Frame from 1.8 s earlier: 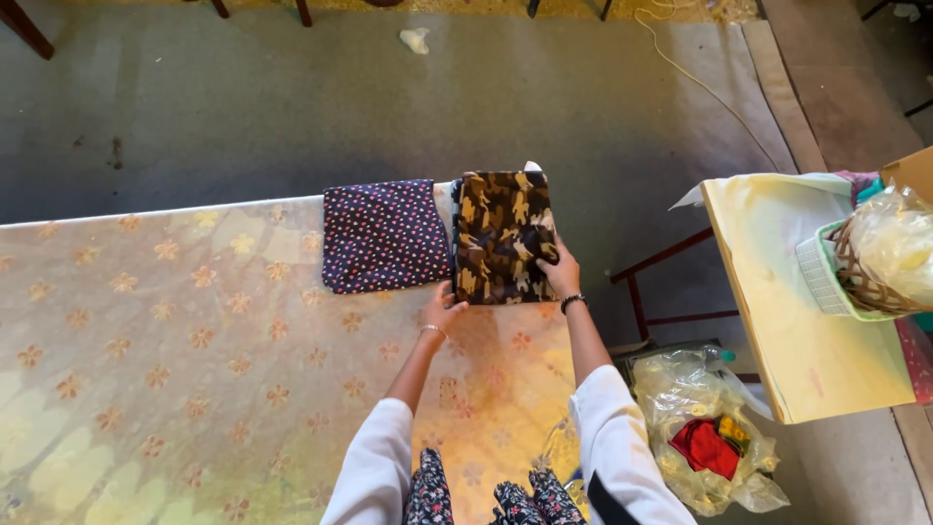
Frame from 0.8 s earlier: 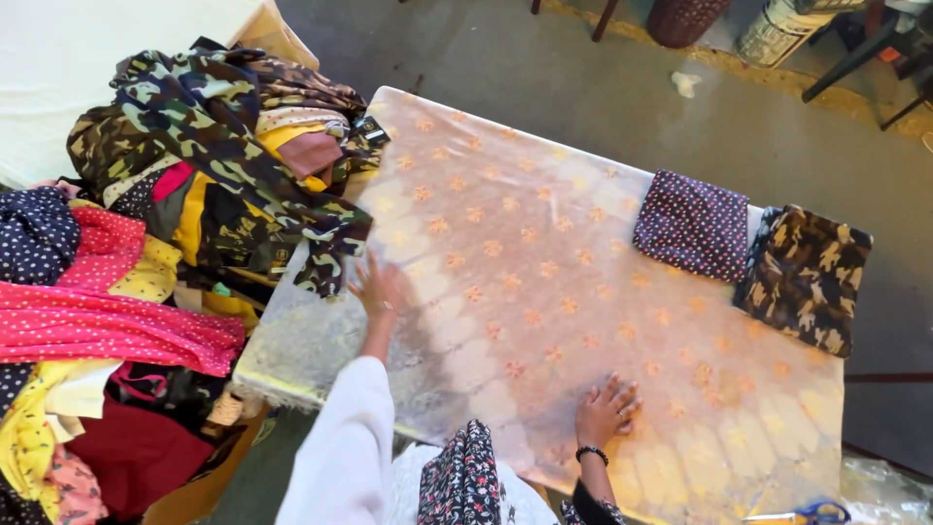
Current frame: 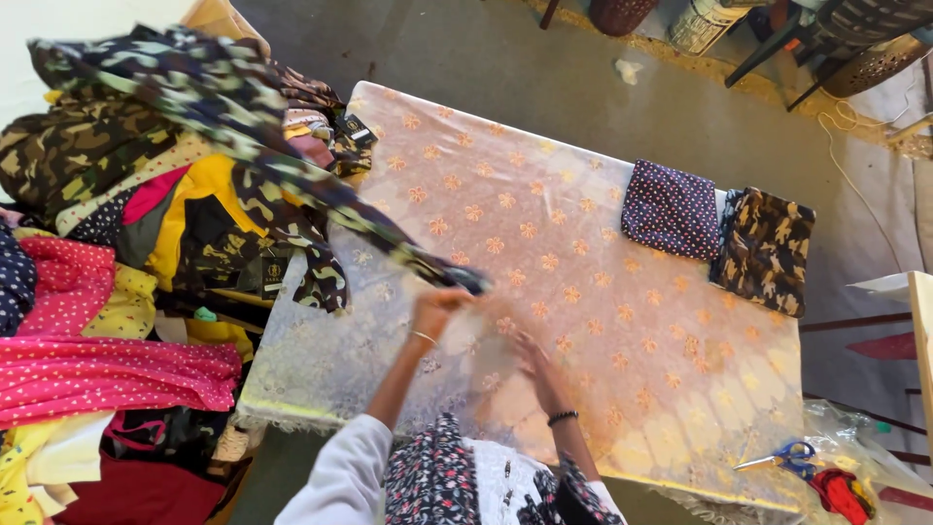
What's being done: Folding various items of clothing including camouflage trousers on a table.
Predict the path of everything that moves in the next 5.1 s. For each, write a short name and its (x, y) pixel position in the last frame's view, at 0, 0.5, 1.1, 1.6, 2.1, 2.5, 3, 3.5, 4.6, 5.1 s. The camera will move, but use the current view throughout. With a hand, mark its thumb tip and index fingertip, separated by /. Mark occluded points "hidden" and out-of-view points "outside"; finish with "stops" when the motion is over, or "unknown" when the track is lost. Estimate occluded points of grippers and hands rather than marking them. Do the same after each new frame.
green camouflage trousers: (226, 128) (465, 240) (531, 295) (608, 330) (572, 331) (644, 369) (642, 346) (643, 311) (542, 375) (546, 333)
left hand: (462, 305)/(471, 300) (499, 377)/(501, 370) (474, 277)/(442, 278) (572, 392)/(569, 378) (534, 334)/(540, 332) (607, 379)/(621, 383) (474, 311)/(492, 299) (461, 263)/(444, 235) (382, 352)/(348, 337) (371, 304)/(352, 293)
right hand: (532, 343)/(521, 334) (653, 377)/(645, 367) (651, 396)/(645, 385) (592, 372)/(586, 367) (541, 427)/(536, 409) (549, 374)/(546, 351) (715, 359)/(723, 336) (708, 413)/(718, 368) (690, 408)/(691, 409) (696, 409)/(703, 408)

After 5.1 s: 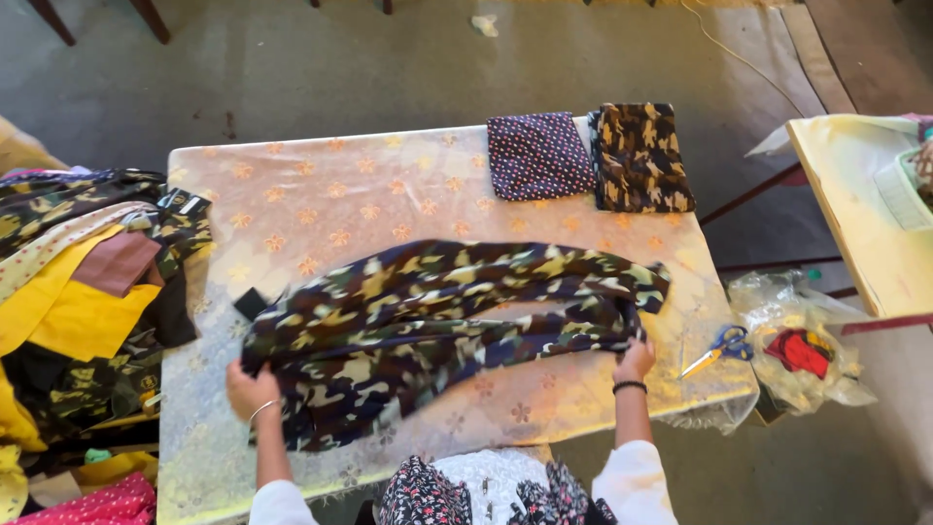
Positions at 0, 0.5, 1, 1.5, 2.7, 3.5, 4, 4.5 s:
green camouflage trousers: (430, 328) (433, 323) (388, 346) (392, 362) (404, 332) (409, 302) (408, 299) (406, 307)
left hand: (274, 362)/(250, 358) (291, 347)/(261, 339) unknown
right hand: (628, 333)/(635, 330) (570, 305)/(568, 288) (593, 343)/(620, 320) (611, 309)/(623, 298) (714, 249)/(717, 244) (628, 328)/(638, 323) (617, 300)/(633, 306) (651, 313)/(656, 313)

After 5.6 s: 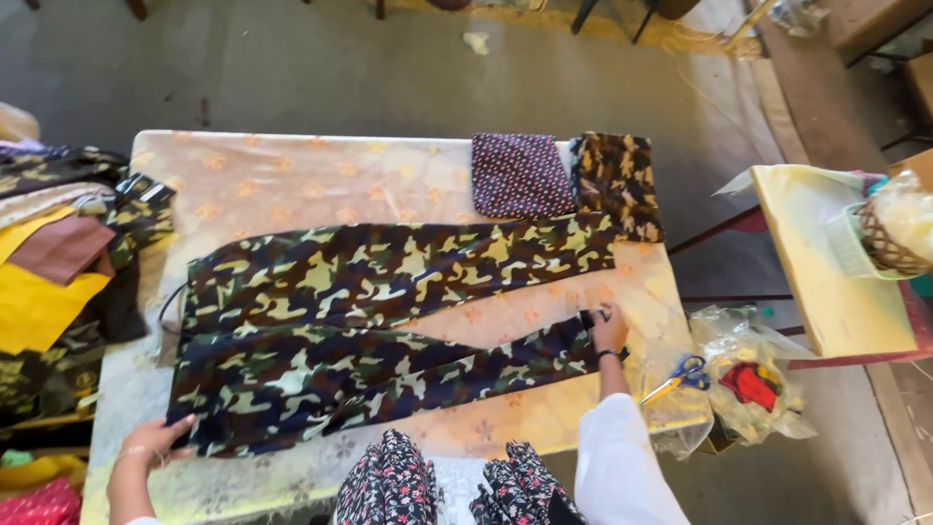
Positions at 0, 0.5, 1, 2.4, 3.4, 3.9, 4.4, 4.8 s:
green camouflage trousers: (386, 321) (401, 276) (392, 305) (386, 311) (388, 327) stops
left hand: (194, 413)/(186, 430) (98, 359)/(116, 362) (200, 419)/(193, 412) (184, 414)/(204, 405) unknown
right hand: (592, 308)/(600, 305) (701, 260)/(707, 253) (612, 334)/(629, 324) (634, 326)/(632, 317) (610, 352)/(612, 344) (605, 352)/(608, 344) (615, 355)/(618, 348) (635, 360)/(655, 357)

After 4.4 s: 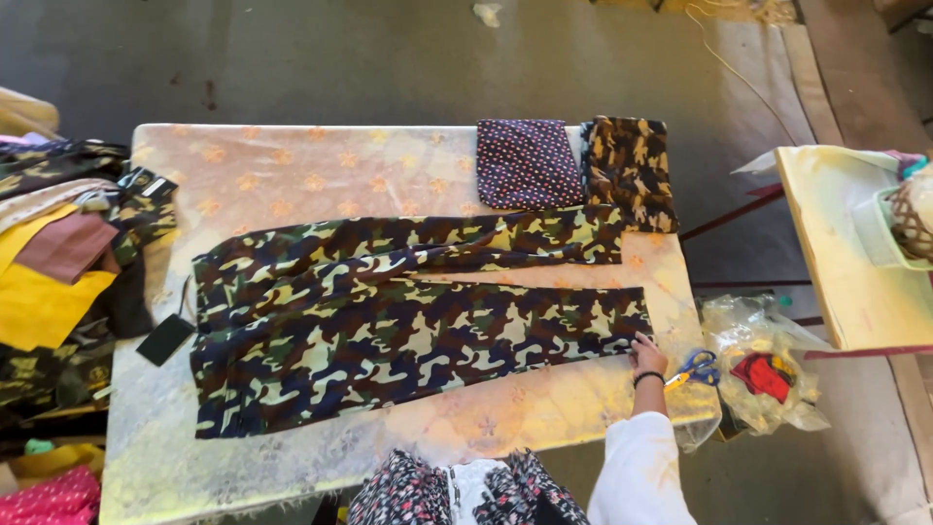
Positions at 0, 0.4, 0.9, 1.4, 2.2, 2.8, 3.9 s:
green camouflage trousers: (401, 309) (404, 307) (383, 306) (391, 307) (403, 324) (397, 312) (409, 327)
right hand: (632, 337)/(635, 331) (653, 344)/(674, 342) (610, 262)/(614, 249) (613, 271)/(610, 270) (605, 263)/(611, 262) (614, 238)/(623, 235) (628, 366)/(641, 373)

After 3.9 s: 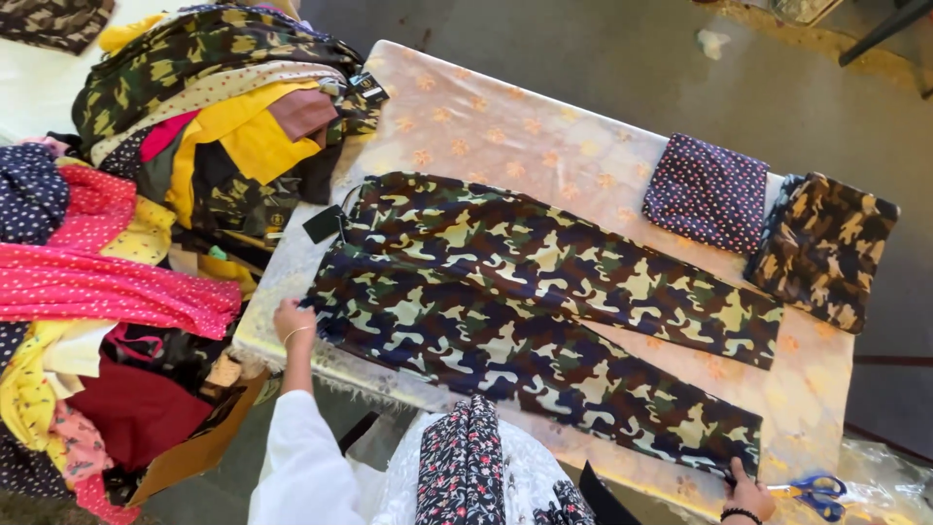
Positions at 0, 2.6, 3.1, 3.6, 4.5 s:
green camouflage trousers: (525, 314) (503, 317) (513, 281) (559, 224) (521, 270)
right hand: (735, 454)/(746, 468) (760, 335)/(781, 347) (844, 352)/(840, 357) outside (768, 381)/(775, 391)

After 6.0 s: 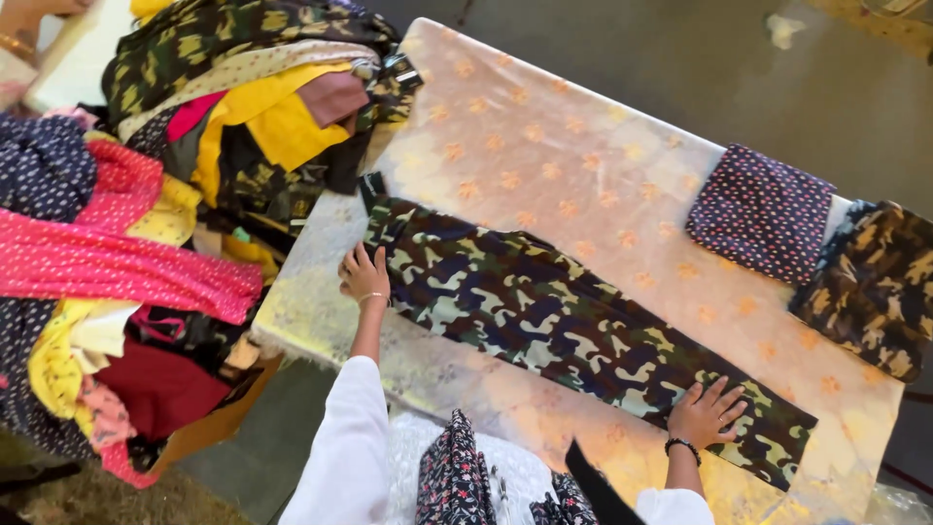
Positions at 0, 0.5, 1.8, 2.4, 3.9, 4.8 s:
green camouflage trousers: (561, 321) (551, 315) (547, 331) (546, 328) (541, 331) (551, 332)
left hand: (383, 248)/(354, 240) (362, 271)/(372, 274) (409, 252)/(395, 244) (445, 253)/(439, 242) (498, 257)/(499, 250) (528, 309)/(533, 280)
right hand: (698, 379)/(727, 372) (467, 312)/(458, 298) (381, 320)/(383, 289) (525, 390)/(526, 377) (553, 321)/(575, 295) (655, 378)/(679, 356)

